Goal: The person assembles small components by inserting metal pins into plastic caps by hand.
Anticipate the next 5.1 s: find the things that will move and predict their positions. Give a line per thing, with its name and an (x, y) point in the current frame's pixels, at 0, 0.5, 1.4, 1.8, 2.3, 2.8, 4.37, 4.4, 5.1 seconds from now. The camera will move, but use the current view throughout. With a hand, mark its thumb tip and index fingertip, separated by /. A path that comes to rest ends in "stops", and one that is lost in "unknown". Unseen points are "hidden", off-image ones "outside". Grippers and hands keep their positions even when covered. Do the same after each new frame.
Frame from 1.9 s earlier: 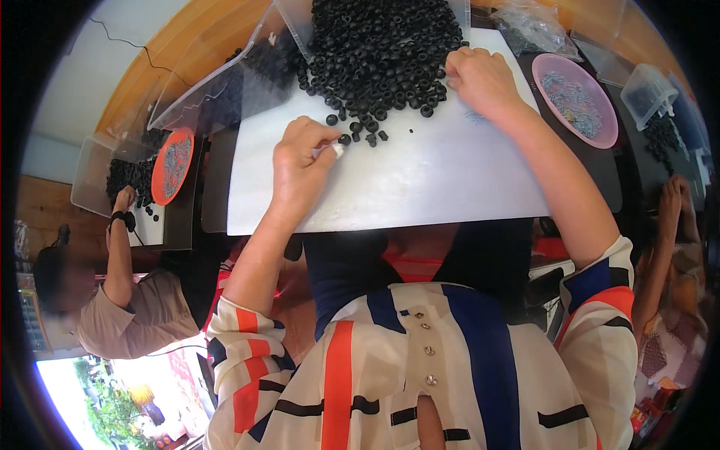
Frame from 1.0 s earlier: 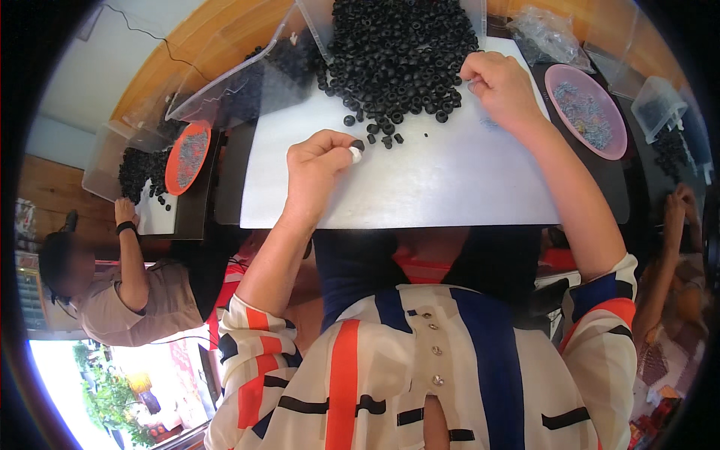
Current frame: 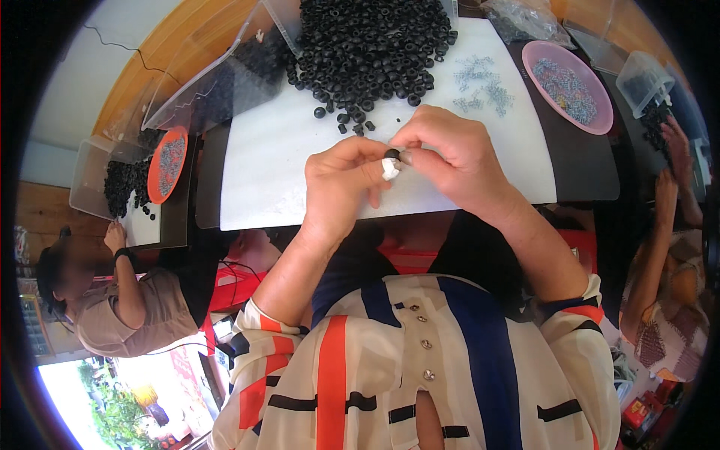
black round plastic cap: (393, 155) (400, 157) (409, 163) (392, 172) (376, 171) (370, 162) (394, 160) stops
small black plastic plunger: (370, 126) (370, 126) (370, 126) (370, 126) (376, 125) hidden (395, 148) stops
left hand: (387, 161)/(389, 155) (383, 160)/(400, 160) (389, 163)/(406, 161) (385, 172)/(392, 169) (369, 174)/(374, 168) (365, 169)/(370, 163) (388, 160)/(391, 156) stops
right hand: (413, 151)/(403, 145) (416, 153)/(407, 137) (420, 173)/(414, 157) (399, 184)/(391, 169) (388, 119)/(385, 115) (384, 128)/(379, 124) (400, 149)/(398, 147) (401, 149)/(398, 149) (404, 157)/(409, 151)

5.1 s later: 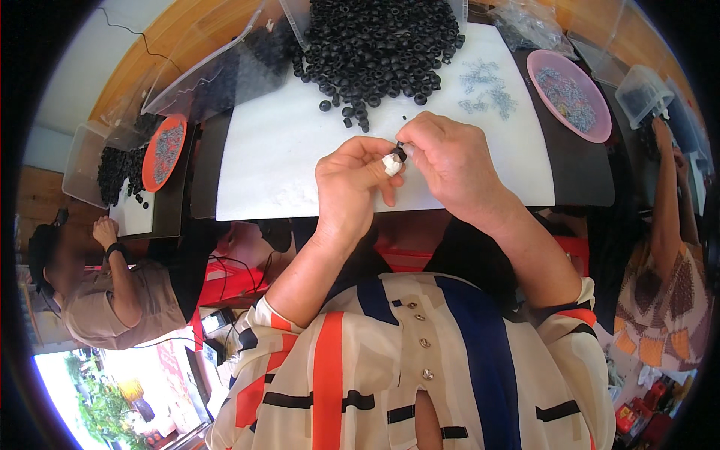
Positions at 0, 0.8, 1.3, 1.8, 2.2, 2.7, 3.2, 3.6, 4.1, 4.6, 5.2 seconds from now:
left hand: (395, 156)/(395, 152) (390, 160)/(392, 153) (394, 155)/(399, 151) (394, 164)/(399, 169) (397, 164)/(403, 167) (391, 163)/(396, 168) (217, 45)/(214, 28) (386, 151)/(398, 128) (457, 185)/(465, 130) (428, 209)/(429, 152) (413, 192)/(421, 146)
right hand: (409, 153)/(415, 147) (405, 169)/(411, 158) (403, 157)/(417, 148) (385, 172)/(405, 164) (389, 173)/(415, 163) (394, 174)/(408, 167) (473, 105)/(470, 100) (459, 123)/(456, 109) (493, 130)/(490, 116) (481, 143)/(477, 130) (472, 139)/(462, 122)

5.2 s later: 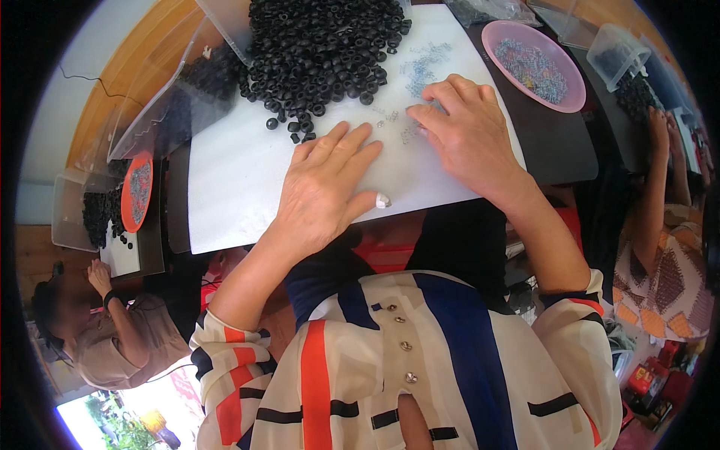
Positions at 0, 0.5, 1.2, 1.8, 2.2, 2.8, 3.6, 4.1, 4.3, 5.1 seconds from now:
black round plastic cap: hidden hidden hidden hidden hidden hidden hidden (291, 120) (277, 148) (315, 166)
left hand: (374, 198)/(375, 148) (372, 182)/(375, 139) (316, 184)/(326, 162) (297, 195)/(299, 176) (275, 149)/(283, 137) (288, 129)/(294, 117) (295, 123)/(300, 113) (286, 128)/(289, 116) (276, 150)/(277, 138) (304, 175)/(317, 159)
right hand: (431, 130)/(417, 114) (418, 129)/(418, 112) (436, 132)/(432, 119) (365, 160)/(368, 158) (379, 160)/(375, 159) (377, 164)/(373, 160) (378, 165)/(374, 160) (379, 161)/(375, 157) (381, 161)/(378, 155) (368, 166)/(366, 161)

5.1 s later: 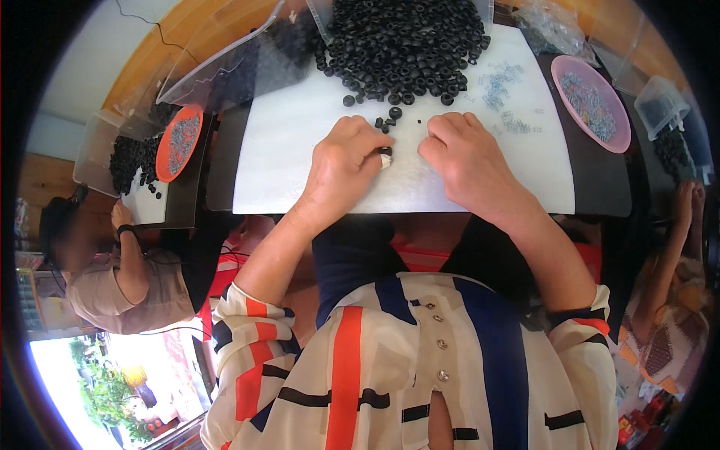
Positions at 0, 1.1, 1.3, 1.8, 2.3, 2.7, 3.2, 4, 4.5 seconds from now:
black round plastic cap: (385, 151) (406, 160) (413, 159) (435, 163) (436, 188) (366, 138) (359, 139) stops
left hand: (372, 157)/(388, 144) (395, 167)/(398, 112) (403, 167)/(399, 116) (423, 169)/(430, 142) (428, 189)/(437, 182) (360, 143)/(369, 134) (353, 143)/(362, 134) stops
right hand: (437, 162)/(436, 156) (419, 158)/(415, 146) (430, 162)/(421, 144) (445, 173)/(447, 158) (441, 196)/(445, 183) (490, 149)/(484, 141) (433, 124)/(427, 120) (442, 166)/(442, 160) (431, 165)/(435, 161)

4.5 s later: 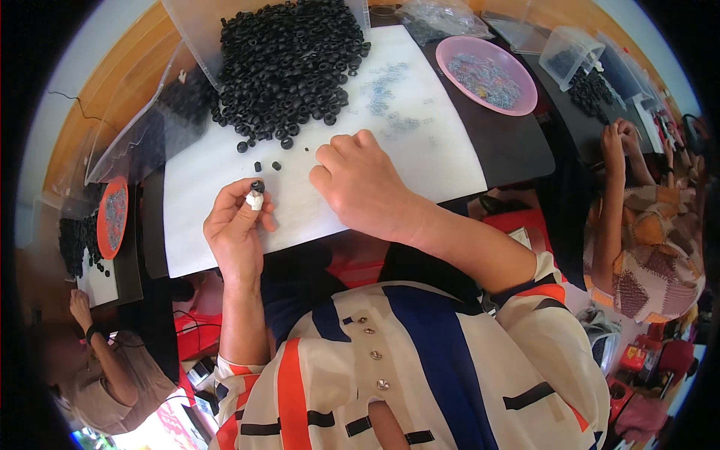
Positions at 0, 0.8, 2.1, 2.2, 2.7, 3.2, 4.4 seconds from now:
black round plastic cap: (258, 187) (261, 190) (321, 166) (320, 168) (320, 176) stops
left hand: (252, 192)/(257, 181) (258, 195)/(262, 184) (316, 171)/(320, 162) (313, 173)/(318, 164) (315, 175)/(318, 169) stops
right hand: (328, 188)/(331, 183) (436, 124)/(438, 115) (325, 152)/(325, 148) (323, 154)/(324, 150) (320, 163)/(327, 159) (333, 167)/(329, 161) (325, 166)/(321, 162)

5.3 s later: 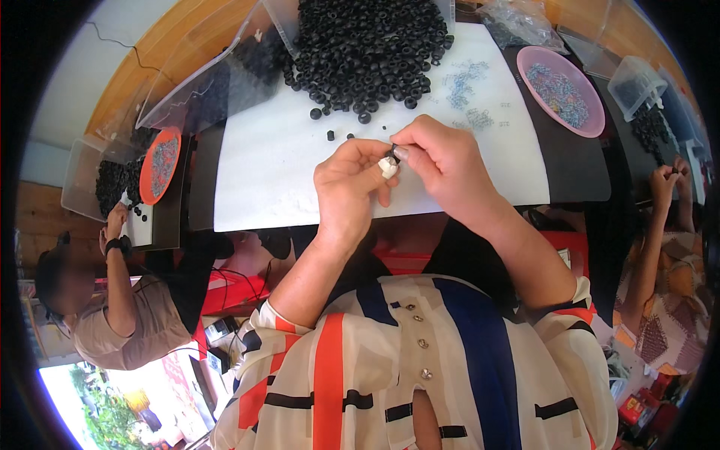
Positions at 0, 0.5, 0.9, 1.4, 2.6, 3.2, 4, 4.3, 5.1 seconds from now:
black round plastic cap: (394, 157) (394, 158) (394, 158) (406, 154) (406, 170) (406, 166) hidden hidden hidden
left hand: (390, 161)/(390, 153) (391, 161)/(391, 153) (388, 160)/(391, 149) (399, 157)/(405, 159) (397, 169)/(408, 170) (397, 165)/(410, 166) (397, 172)/(403, 163) stops
right hand: (411, 151)/(402, 141) (402, 163)/(411, 153) (401, 173)/(406, 163) (410, 157)/(412, 144) (403, 170)/(416, 167) (396, 168)/(415, 164) (414, 186)/(419, 165) (410, 181)/(415, 159) (421, 165)/(415, 158)

